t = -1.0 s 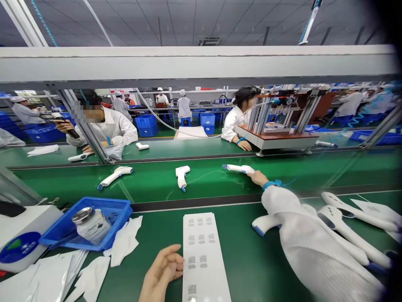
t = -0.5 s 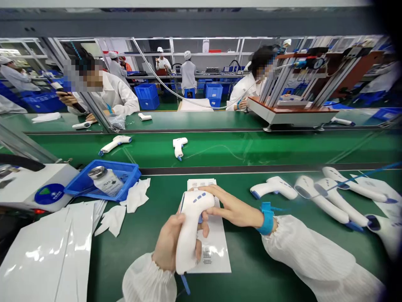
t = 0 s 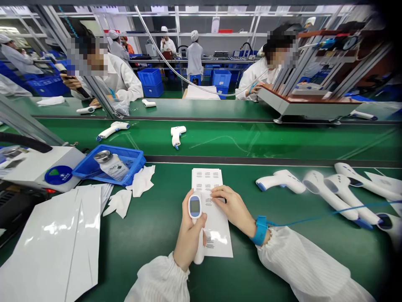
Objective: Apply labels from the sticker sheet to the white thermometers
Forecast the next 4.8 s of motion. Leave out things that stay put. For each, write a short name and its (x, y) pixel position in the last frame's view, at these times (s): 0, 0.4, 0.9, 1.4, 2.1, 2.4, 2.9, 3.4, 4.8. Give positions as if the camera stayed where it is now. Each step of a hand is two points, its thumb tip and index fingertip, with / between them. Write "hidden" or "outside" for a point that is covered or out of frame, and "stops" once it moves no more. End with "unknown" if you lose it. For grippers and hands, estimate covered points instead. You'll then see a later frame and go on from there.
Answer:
white infrared thermometer: (197, 220) (194, 218) (194, 213) (196, 209) stops
left hand: (206, 208)/(192, 191) (208, 209)/(194, 192) (212, 211)/(199, 190) (211, 214)/(200, 189) (209, 215)/(200, 188) (209, 218)/(200, 189) (205, 213)/(200, 190) (202, 213)/(199, 190) (199, 203)/(197, 192)
right hand: (214, 198)/(209, 199) (210, 200)/(210, 203) (207, 203)/(207, 206) (204, 198)/(206, 201) (205, 198)/(205, 200) (205, 198)/(204, 200) (204, 197)/(204, 200) (205, 197)/(205, 200) (205, 192)/(206, 197)

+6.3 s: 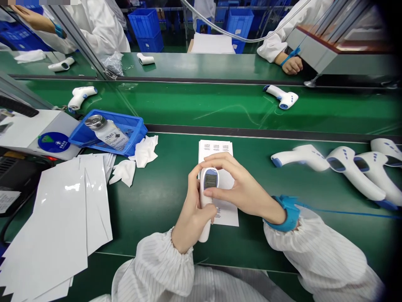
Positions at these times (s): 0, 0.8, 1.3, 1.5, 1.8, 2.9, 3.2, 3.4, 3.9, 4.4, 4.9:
white infrared thermometer: (208, 195) (199, 180) (176, 72) stops
white infrared thermometer: (283, 97) (283, 97) (283, 97) hidden hidden (217, 179) (215, 176) (213, 175) (214, 173) (225, 146) (224, 146)
left hand: (217, 204)/(207, 166) (222, 200)/(197, 153) (204, 179)/(203, 164) (194, 174)/(195, 167) (183, 159)/(184, 153) (222, 174)/(204, 156) (226, 173)/(210, 155) (224, 174)/(209, 155) (222, 175)/(209, 157) (224, 157)/(211, 135) (222, 156)/(207, 136)
right hand: (205, 190)/(201, 169) (201, 195)/(194, 172) (224, 102)/(232, 95) unknown

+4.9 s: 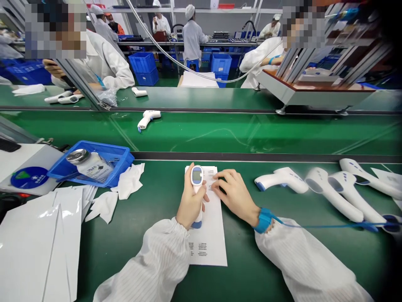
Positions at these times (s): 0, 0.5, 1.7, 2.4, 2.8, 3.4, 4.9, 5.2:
white infrared thermometer: (197, 184) (193, 209) (191, 208) (190, 207) (189, 207) (183, 210) (156, 198) (209, 145)
left hand: (206, 184)/(193, 164) (207, 207)/(195, 184) (207, 213)/(197, 185) unknown
right hand: (213, 187)/(213, 190) (203, 204)/(205, 208) (201, 194)/(201, 199) (201, 194)/(201, 199) (202, 194)/(201, 198) (199, 193)/(201, 192) (190, 204)/(193, 198) (220, 156)/(226, 154)

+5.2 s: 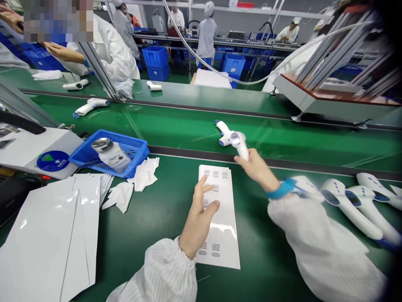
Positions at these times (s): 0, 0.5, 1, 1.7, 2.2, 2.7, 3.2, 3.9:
white infrared thermometer: (241, 146) (236, 120) stops
white infrared thermometer: (224, 133) (209, 130) (176, 230) (218, 207) (217, 208) (217, 206) (215, 197) (217, 198)
left hand: (215, 197)/(207, 177) (208, 202)/(210, 188) (202, 197)/(221, 191) (219, 207)/(206, 181) (218, 204)/(203, 181) (221, 200)/(207, 180) (222, 204)/(210, 181) (222, 205)/(209, 182)
right hand: (236, 158)/(241, 156) (209, 133)/(220, 131) (215, 194)/(205, 181) (229, 173)/(226, 173) (225, 181)/(225, 185) (222, 201)/(224, 203) (216, 188)/(218, 192) (216, 187)/(218, 190)

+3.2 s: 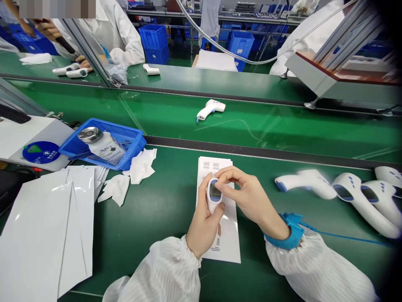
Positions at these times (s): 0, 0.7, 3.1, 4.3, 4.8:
white infrared thermometer: (214, 200) (217, 200) (228, 211) (202, 179) (223, 112)
left hand: (223, 200)/(210, 175) (223, 201)/(210, 175) (220, 200)/(212, 174) (206, 192)/(187, 164) (212, 199)/(216, 185)
right hand: (217, 183)/(218, 188) (217, 181)/(219, 185) (215, 188)/(215, 180) (205, 191)/(202, 180) (259, 156)/(271, 146)

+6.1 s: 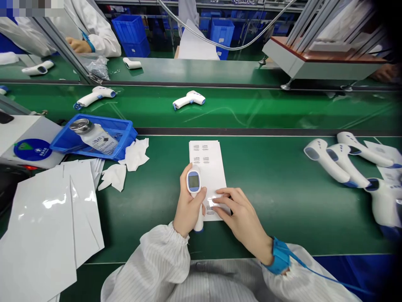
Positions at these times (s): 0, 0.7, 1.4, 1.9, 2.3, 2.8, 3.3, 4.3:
white infrared thermometer: (195, 191) (193, 190) (192, 187) (192, 187) (192, 186) (194, 188) (194, 188) (190, 174)
left hand: (209, 185)/(191, 165) (208, 185)/(196, 165) (209, 186)/(196, 164) (210, 185)/(196, 164) (210, 188)/(197, 164) (200, 187)/(195, 166) (200, 187)/(195, 166) (196, 177)/(196, 165)
right hand: (216, 206)/(212, 204) (217, 235)/(219, 238) (202, 174)/(201, 176) (201, 173)/(201, 175) (201, 173)/(200, 175) (201, 173)/(200, 175) (201, 173)/(201, 175) (207, 171)/(209, 172)

